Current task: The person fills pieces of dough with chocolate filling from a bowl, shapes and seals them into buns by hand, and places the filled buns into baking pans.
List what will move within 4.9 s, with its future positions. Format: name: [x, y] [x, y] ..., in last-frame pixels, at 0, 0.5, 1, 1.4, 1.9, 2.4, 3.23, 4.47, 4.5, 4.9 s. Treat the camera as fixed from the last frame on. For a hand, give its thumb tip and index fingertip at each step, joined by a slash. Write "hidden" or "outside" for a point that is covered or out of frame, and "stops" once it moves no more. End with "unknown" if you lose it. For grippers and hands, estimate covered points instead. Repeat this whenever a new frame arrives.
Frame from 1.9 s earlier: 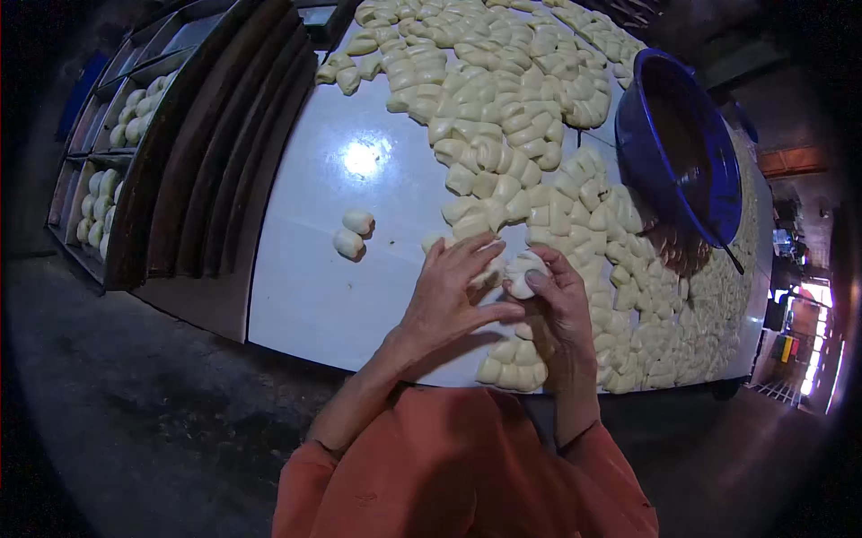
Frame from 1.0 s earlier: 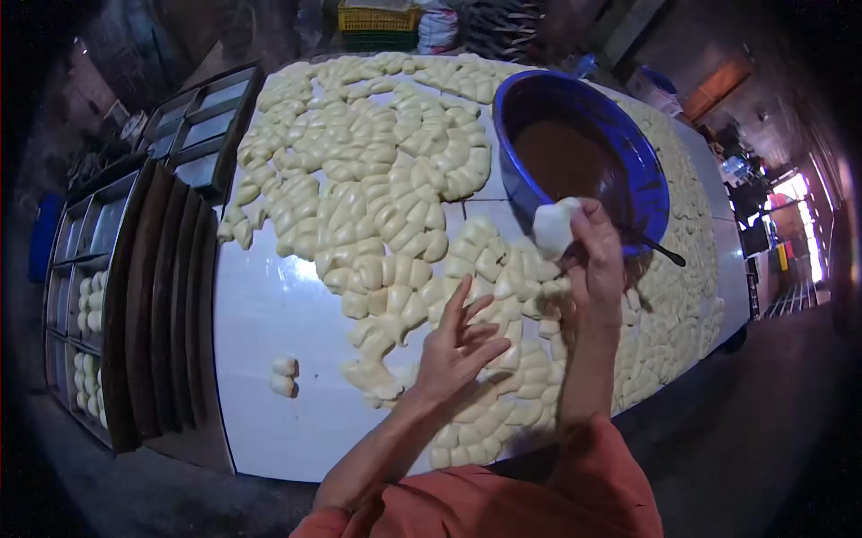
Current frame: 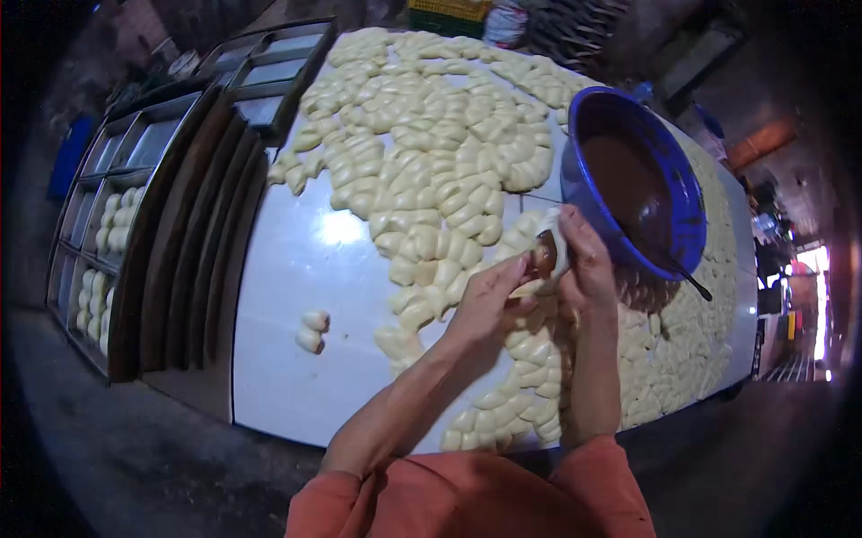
filled dough bun: [315, 320] [315, 320] [315, 320] [315, 320] [315, 320] [320, 318] [140, 174] [135, 153] stops
filled dough bun: [308, 340] [308, 340] [308, 340] [308, 340] [308, 340] [316, 334] hidden [126, 166] stops
filled dough bun: [550, 252] [407, 288] [388, 317] [381, 332] [348, 342] [323, 300] [136, 154] [143, 144] stops
left hand: [518, 257]/[535, 255] [399, 293]/[399, 280] [380, 299]/[383, 291] [373, 330]/[375, 313] [328, 346]/[328, 328] [331, 340]/[302, 314] [140, 183]/[119, 157] [133, 375]/[127, 305] [176, 421]/[173, 349] [403, 363]/[393, 331]
right hand: [566, 211]/[557, 207] [405, 315]/[410, 275] [391, 336]/[389, 316] [379, 320]/[384, 310] [357, 351]/[354, 328] [328, 300]/[326, 283] [129, 160]/[147, 144] [428, 339]/[439, 322] [434, 355]/[446, 339] [438, 355]/[444, 337]

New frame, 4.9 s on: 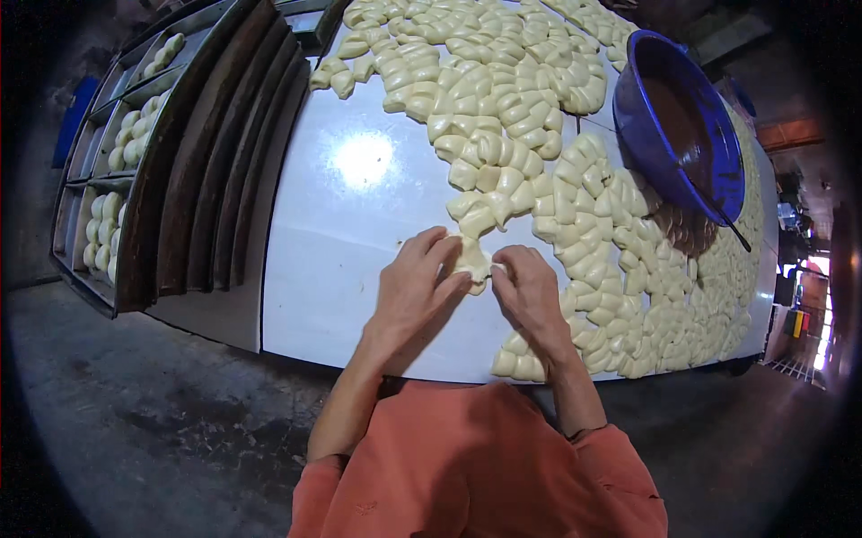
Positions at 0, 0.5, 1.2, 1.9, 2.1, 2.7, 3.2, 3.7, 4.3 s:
filled dough bun: [471, 266] [462, 263] [477, 281] [531, 275] [531, 282] [544, 274] [533, 264] [563, 269] [539, 248]
left hand: [462, 275]/[453, 240] [449, 260]/[436, 250] [470, 292]/[453, 272] [508, 269]/[514, 240] [491, 256]/[488, 247] [537, 299]/[533, 238] [520, 276]/[516, 243] [520, 274]/[523, 252] [524, 253]/[521, 245]
right hand: [495, 270]/[503, 251] [472, 256]/[488, 241] [486, 284]/[490, 269] [519, 274]/[528, 264] [545, 276]/[554, 269] [547, 264]/[551, 257] [524, 266]/[526, 249] [556, 276]/[555, 257] [543, 246]/[545, 229]

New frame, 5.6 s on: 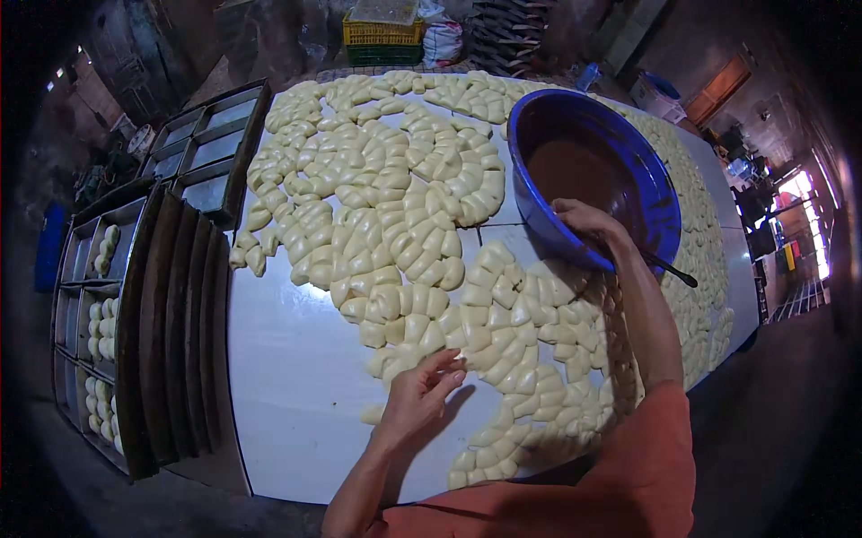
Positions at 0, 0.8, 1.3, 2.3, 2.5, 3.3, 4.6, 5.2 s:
filled dough bun: [558, 215] [408, 324] [354, 355] [317, 394] [324, 383] stops
filled dough bun: hidden hidden hidden hidden [371, 417] [426, 385] [427, 390] [474, 360]
left hand: [458, 374]/[454, 354] [381, 328]/[395, 324] [336, 348]/[348, 336] [290, 371]/[300, 364] [295, 388]/[288, 371] [424, 401]/[413, 384] [428, 408]/[414, 378] [513, 383]/[466, 308]
right hand: [547, 219]/[544, 220] [427, 323]/[425, 294] [365, 363]/[362, 344] [329, 399]/[326, 383] [341, 380]/[341, 365] [423, 392]/[421, 365] [434, 391]/[425, 370] [492, 346]/[480, 326]

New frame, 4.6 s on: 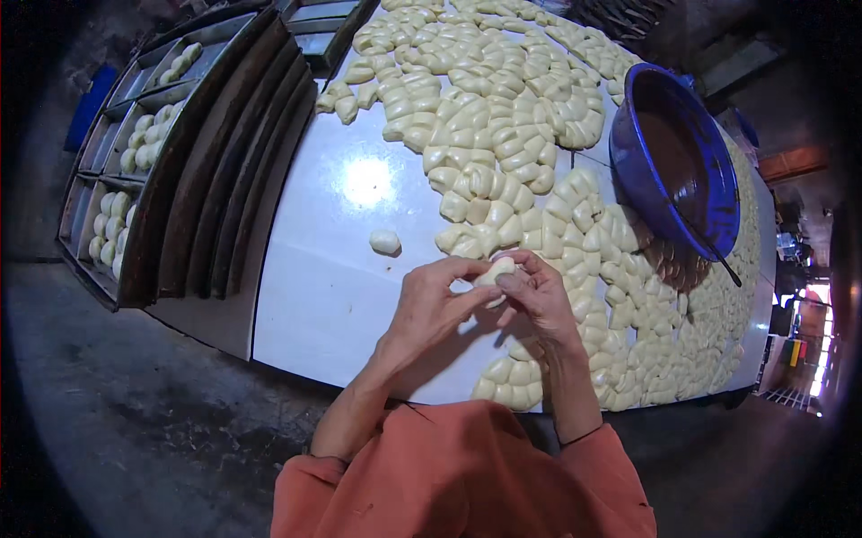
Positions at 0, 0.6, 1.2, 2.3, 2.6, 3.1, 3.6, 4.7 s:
filled dough bun: [496, 274] [567, 246] [633, 179] [446, 216] [442, 219] [425, 233] [429, 254] [404, 246]
left hand: [493, 293]/[484, 260] [595, 282]/[570, 196] [532, 256]/[530, 235] [409, 208]/[420, 205] [408, 220]/[416, 218] [401, 229]/[422, 225] [420, 220]/[426, 213] [360, 259]/[356, 244]
right hand: [505, 276]/[498, 255] [588, 237]/[577, 219] [623, 185]/[618, 179] [443, 243]/[450, 196] [434, 252]/[446, 191] [419, 257]/[432, 206] [429, 235]/[428, 229] [415, 243]/[415, 232]

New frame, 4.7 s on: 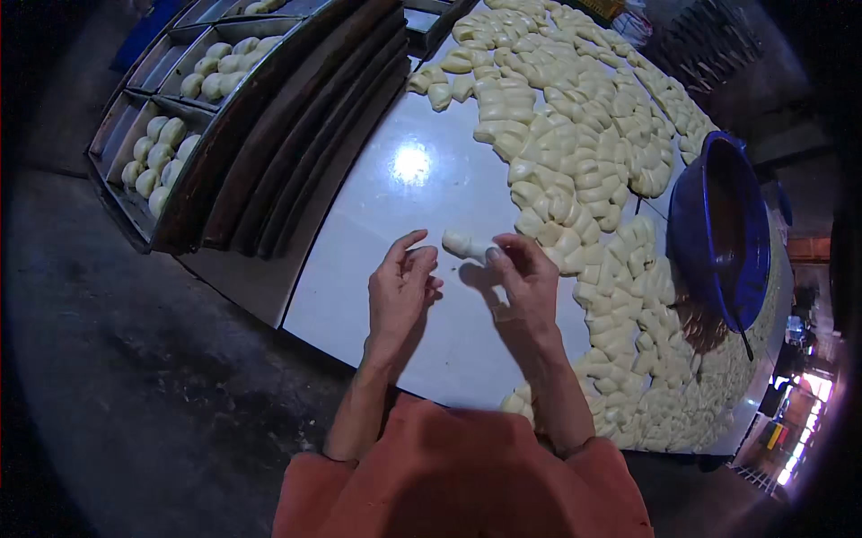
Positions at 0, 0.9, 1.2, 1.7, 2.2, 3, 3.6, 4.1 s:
filled dough bun: [482, 252] [429, 252] stops
filled dough bun: hidden [507, 310] [555, 310] [569, 317] [581, 313] [620, 310] [686, 251] [719, 249]
left hand: [431, 253]/[426, 235] [406, 292]/[401, 276] [514, 332]/[513, 286] [549, 324]/[549, 314] [576, 341]/[572, 287] [632, 345]/[635, 268] [577, 303]/[578, 280] [609, 296]/[607, 280]
right hand: [493, 252]/[493, 240] [516, 320]/[517, 300] [570, 301]/[569, 278] [559, 322]/[560, 307] [598, 320]/[585, 294] [637, 308]/[633, 287] [677, 247]/[677, 246] [725, 236]/[721, 236]

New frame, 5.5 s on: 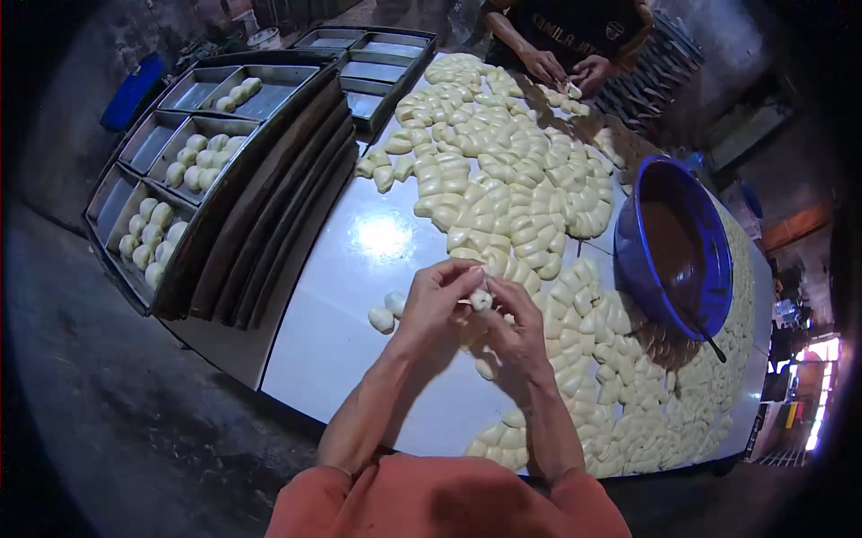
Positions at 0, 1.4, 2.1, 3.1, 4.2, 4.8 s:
filled dough bun: [396, 304] [399, 303] [387, 250] [258, 97] stops
filled dough bun: [381, 320] [391, 315] [380, 257] [246, 108] stops
filled dough bun: [480, 299] [407, 291] [406, 245] [270, 87] stops
pale dough piece: hidden hidden hidden hidden [488, 353] [506, 353]
left hand: [480, 272]/[481, 265] [403, 324]/[378, 286] [328, 350]/[318, 331] [323, 352]/[324, 342] [432, 342]/[434, 328] [501, 361]/[499, 347]
right hand: [487, 298]/[486, 284] [420, 300]/[418, 282] [384, 266]/[390, 241] [329, 88]/[346, 68] [492, 360]/[505, 353] [516, 349]/[510, 334]

